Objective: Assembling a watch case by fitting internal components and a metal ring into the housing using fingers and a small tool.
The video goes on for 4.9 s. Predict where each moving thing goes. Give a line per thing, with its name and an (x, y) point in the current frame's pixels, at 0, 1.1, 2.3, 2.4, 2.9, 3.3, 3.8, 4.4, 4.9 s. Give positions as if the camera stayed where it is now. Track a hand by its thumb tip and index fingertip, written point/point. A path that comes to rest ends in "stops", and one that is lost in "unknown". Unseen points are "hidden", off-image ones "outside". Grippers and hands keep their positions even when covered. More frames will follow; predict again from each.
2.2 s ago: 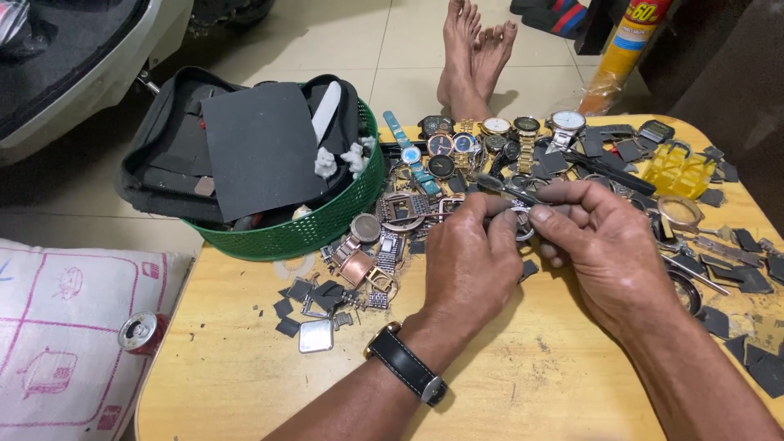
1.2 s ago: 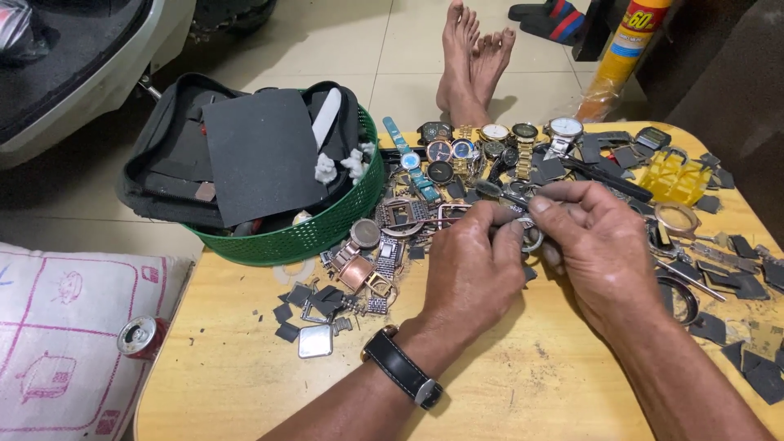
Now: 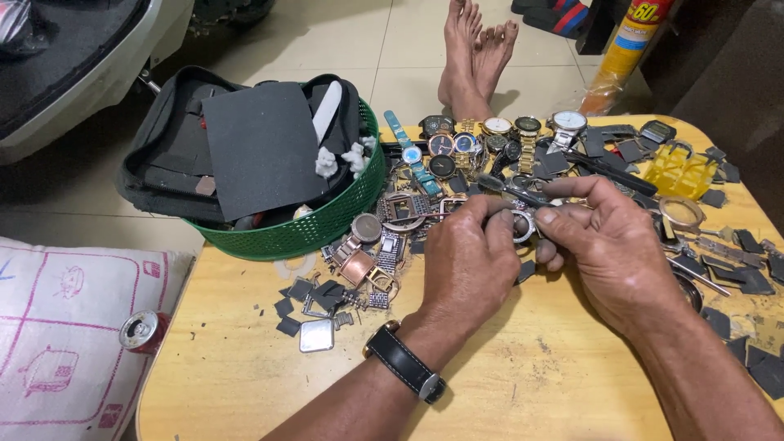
silver round watch case: (521, 225) (514, 223) (522, 226) (528, 229) (527, 227) (535, 231) stops
left hand: (503, 221)/(513, 215) (499, 219)/(505, 212) (506, 221)/(513, 215) (513, 224)/(520, 222) (513, 223)/(518, 218) (520, 225)/(525, 226) stops
right hand: (548, 218)/(549, 187) (539, 217)/(538, 202) (540, 216)/(548, 191) (541, 210)/(550, 189) (541, 210)/(548, 187) stops

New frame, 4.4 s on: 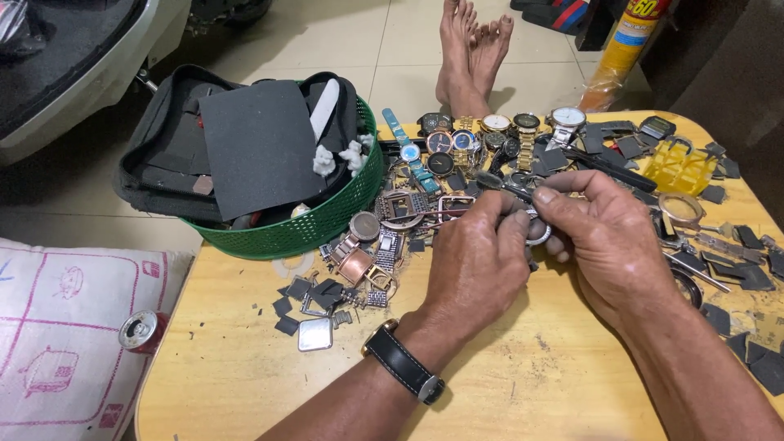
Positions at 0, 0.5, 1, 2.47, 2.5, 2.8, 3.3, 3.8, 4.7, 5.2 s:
silver round watch case: (535, 227) (533, 226) (522, 219) (520, 214) (519, 214) (520, 208) (525, 220) (520, 214) (521, 217) (526, 220)
left hand: (520, 222)/(523, 222) (517, 221)/(519, 219) (508, 217)/(511, 219) (515, 221)/(500, 183) (516, 222)/(501, 180) (528, 231)/(521, 185) (509, 218)/(517, 206) (510, 216)/(509, 202) (505, 216)/(508, 214) (515, 217)/(523, 219)
right hand: (546, 197)/(545, 185) (544, 202)/(546, 182) (541, 215)/(548, 184) (549, 207)/(552, 188) (549, 206)/(552, 189) (546, 202)/(543, 191) (549, 218)/(548, 181) (537, 222)/(537, 197) (543, 222)/(547, 189) (551, 211)/(552, 192)

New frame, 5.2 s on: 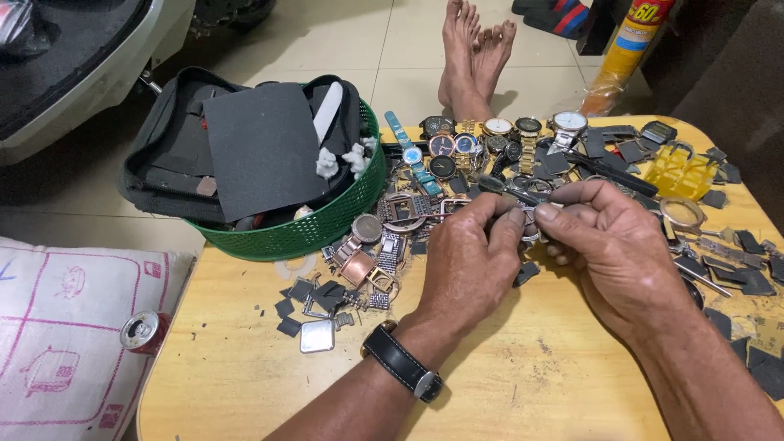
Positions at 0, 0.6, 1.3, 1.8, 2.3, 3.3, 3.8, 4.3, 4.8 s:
silver round watch case: (527, 223) (537, 231) (533, 228) (544, 238) (544, 238) (544, 239) (526, 230) stops
left hand: (516, 220)/(523, 222) (521, 228)/(527, 235) (516, 226)/(521, 226) (526, 230)/(534, 235) (527, 230)/(532, 236) (528, 231)/(532, 238) (511, 226)/(517, 213) (516, 226)/(521, 226) (521, 227)/(522, 218)
right hand: (552, 215)/(553, 196) (549, 202)/(559, 189) (547, 203)/(555, 186) (548, 204)/(546, 191) (546, 200)/(546, 198) (541, 203)/(551, 189) (542, 214)/(549, 194) (540, 209)/(550, 191) (544, 207)/(553, 191)

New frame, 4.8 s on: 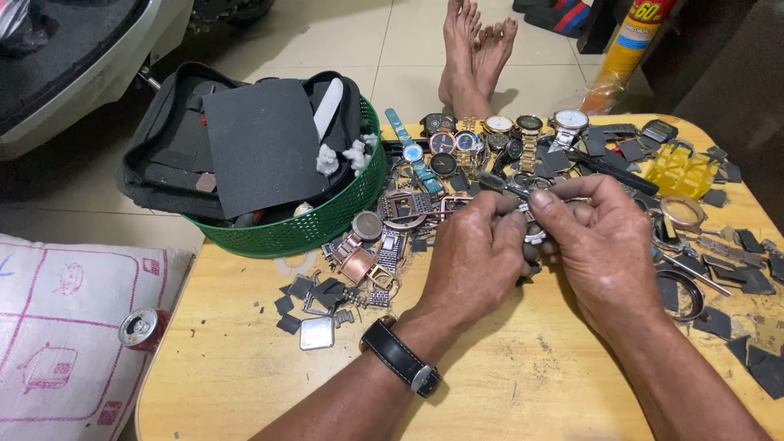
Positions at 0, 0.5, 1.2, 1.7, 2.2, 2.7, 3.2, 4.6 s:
silver round watch case: (532, 228) (534, 229) (531, 220) (534, 224) (545, 234) (539, 228) (543, 231) (512, 207)
left hand: (522, 224)/(524, 215) (520, 221)/(531, 217) (520, 223)/(526, 219) (520, 224)/(529, 226) (528, 229)/(537, 234) (524, 228)/(534, 220) (528, 228)/(531, 228) (504, 210)/(497, 191)

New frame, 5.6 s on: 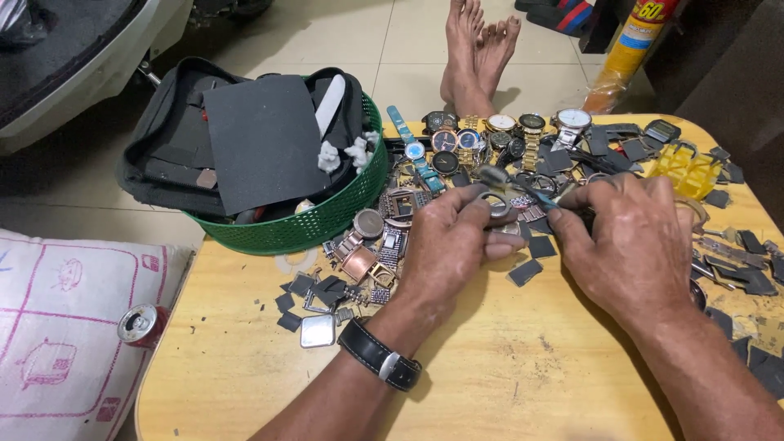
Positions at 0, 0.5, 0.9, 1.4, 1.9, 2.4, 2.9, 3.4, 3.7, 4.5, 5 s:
silver round watch case: (492, 205) (484, 198) (476, 198) (478, 194) (477, 188) (484, 192) (490, 191) (484, 181) (492, 189) (478, 184) (478, 197)
blue-handled small tool: (540, 200) (537, 217) (523, 222) (524, 225) (543, 218) (538, 210) (539, 208) (528, 215) (538, 199) (533, 220) (550, 215)
left hand: (485, 207)/(490, 187) (480, 202)/(486, 182) (478, 201)/(489, 198) (474, 198)/(482, 183) (470, 198)/(476, 175) (473, 198)/(478, 179) (478, 197)/(486, 172) (472, 190)/(482, 174) (478, 196)/(486, 178) (461, 179)/(465, 159) (470, 191)/(487, 175)
right hand: (557, 214)/(573, 215) (549, 239)/(548, 206) (535, 247)/(531, 216) (541, 251)/(536, 222) (563, 242)/(557, 216) (551, 232)/(549, 208) (550, 231)/(549, 207) (546, 247)/(542, 219) (552, 230)/(555, 203) (547, 247)/(545, 220) (561, 232)/(557, 212)

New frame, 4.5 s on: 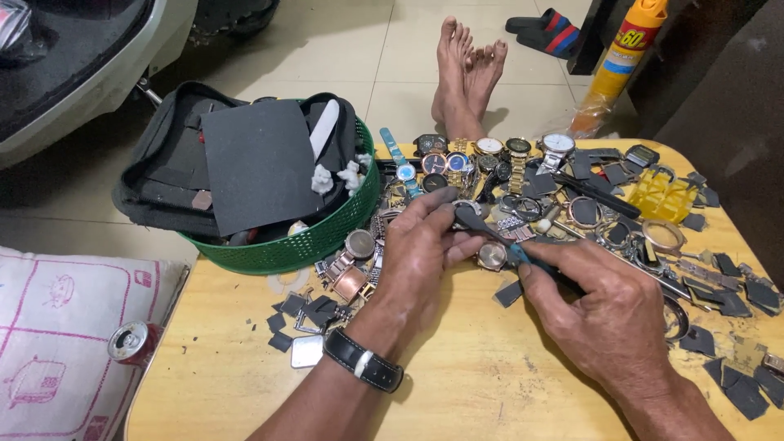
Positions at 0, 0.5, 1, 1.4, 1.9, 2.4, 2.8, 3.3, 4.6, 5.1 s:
silver round watch case: (467, 213) (466, 226) (465, 222) (472, 214) (473, 210) (474, 209) (473, 211) (475, 207) (479, 208) (500, 230)
blue-handled small tool: (517, 251) (533, 246) (531, 245) (549, 233) (543, 239) (556, 232) (542, 241) (560, 227) (517, 243) (517, 243)
small dark sandpaper piece: (508, 293) (508, 293) (508, 293) (508, 293) (508, 293) (508, 293) (508, 293) (508, 293) (515, 278) hidden
left hand: (450, 209)/(454, 188) (458, 220)/(475, 204) (459, 221)/(462, 197) (465, 220)/(458, 194) (463, 218)/(458, 193) (457, 216)/(452, 194) (456, 217)/(446, 191) (458, 215)/(454, 193) (463, 215)/(463, 199) (485, 231)/(490, 212)
right hand: (532, 275)/(530, 249) (546, 262)/(541, 242) (545, 264)/(544, 243) (561, 255)/(570, 230) (555, 260)/(558, 239) (565, 255)/(572, 230) (556, 260)/(558, 241) (579, 244)/(584, 227) (523, 292)/(525, 295) (523, 238)/(526, 229)

